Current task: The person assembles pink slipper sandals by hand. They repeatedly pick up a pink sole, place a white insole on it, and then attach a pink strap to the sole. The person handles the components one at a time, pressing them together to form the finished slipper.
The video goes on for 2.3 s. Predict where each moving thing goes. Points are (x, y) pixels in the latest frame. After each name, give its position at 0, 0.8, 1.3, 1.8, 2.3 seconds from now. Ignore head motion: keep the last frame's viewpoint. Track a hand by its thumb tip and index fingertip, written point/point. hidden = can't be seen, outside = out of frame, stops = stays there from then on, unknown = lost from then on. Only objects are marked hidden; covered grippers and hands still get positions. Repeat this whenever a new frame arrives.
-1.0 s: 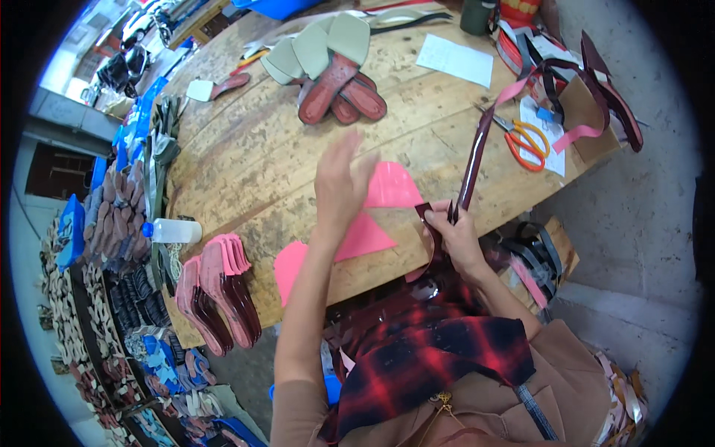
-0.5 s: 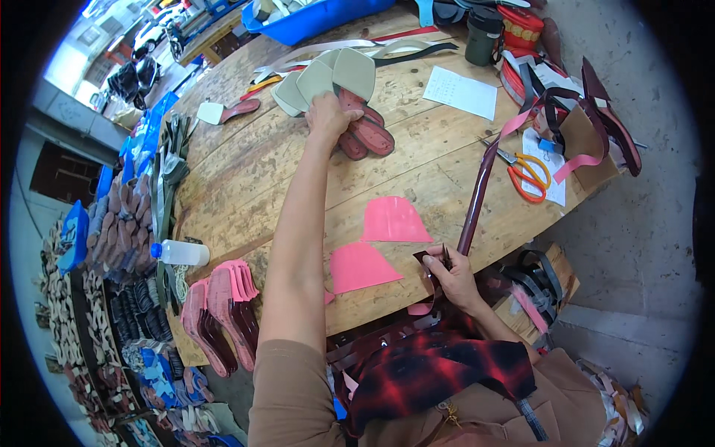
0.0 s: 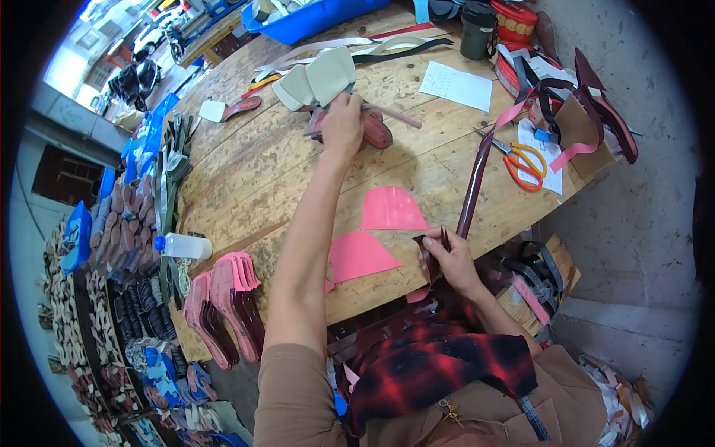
reddish sole with white toe pad: (360, 108) (383, 297) (386, 283) (398, 297) (374, 305)
long glossy maroon strap with pink backing: (474, 190) (464, 225) (469, 219) (469, 201) (461, 257)
small black thread snips: (445, 240) (428, 245) (430, 262) (432, 279) (434, 295)
left hand: (361, 115)/(357, 104) (396, 275)/(407, 266) (397, 269)/(396, 254) (399, 312)/(402, 243) (391, 298)/(404, 299)
right hand: (429, 239)/(424, 239) (406, 247)/(408, 255) (393, 256)/(393, 252) (407, 247)/(404, 249) (420, 288)/(412, 298)

